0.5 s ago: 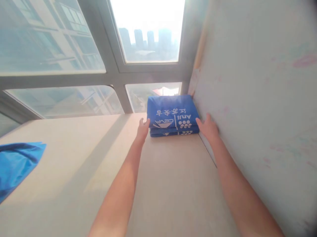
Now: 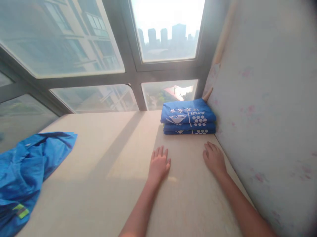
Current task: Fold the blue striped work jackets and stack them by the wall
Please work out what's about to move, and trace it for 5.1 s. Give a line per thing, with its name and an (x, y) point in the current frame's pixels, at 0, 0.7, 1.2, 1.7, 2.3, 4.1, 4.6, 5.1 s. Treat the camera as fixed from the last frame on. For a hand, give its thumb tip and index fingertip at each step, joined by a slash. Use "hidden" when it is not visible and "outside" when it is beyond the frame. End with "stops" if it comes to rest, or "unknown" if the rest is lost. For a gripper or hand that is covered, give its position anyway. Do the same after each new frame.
blue work jacket with yellow reflective stripes: (27, 170) (27, 170) outside outside (79, 226) (108, 183) (117, 169) (119, 164)
left hand: (169, 158)/(168, 148) (107, 201)/(107, 187) (24, 187)/outside (72, 177)/(80, 168) (136, 219)/(140, 196) outside/(16, 88) (115, 171)/(117, 161) (112, 163)/(112, 155)
right hand: (205, 151)/(204, 143) (207, 158)/(205, 148) unknown

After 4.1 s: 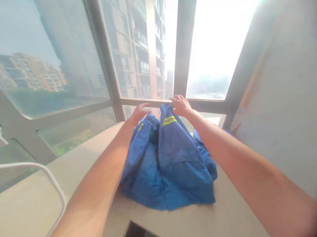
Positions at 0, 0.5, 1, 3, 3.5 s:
blue work jacket with yellow reflective stripes: (166, 165) (163, 163) (164, 160) (165, 168) (166, 174)
left hand: (149, 108)/(149, 106) (157, 167)/(157, 160) (155, 161)/(155, 155) (97, 177)/(96, 176) (149, 149)/(151, 146)
right hand: (172, 108)/(171, 100) (174, 165)/(173, 158) (172, 163)/(172, 157) (192, 174)/(189, 177) (180, 144)/(176, 143)

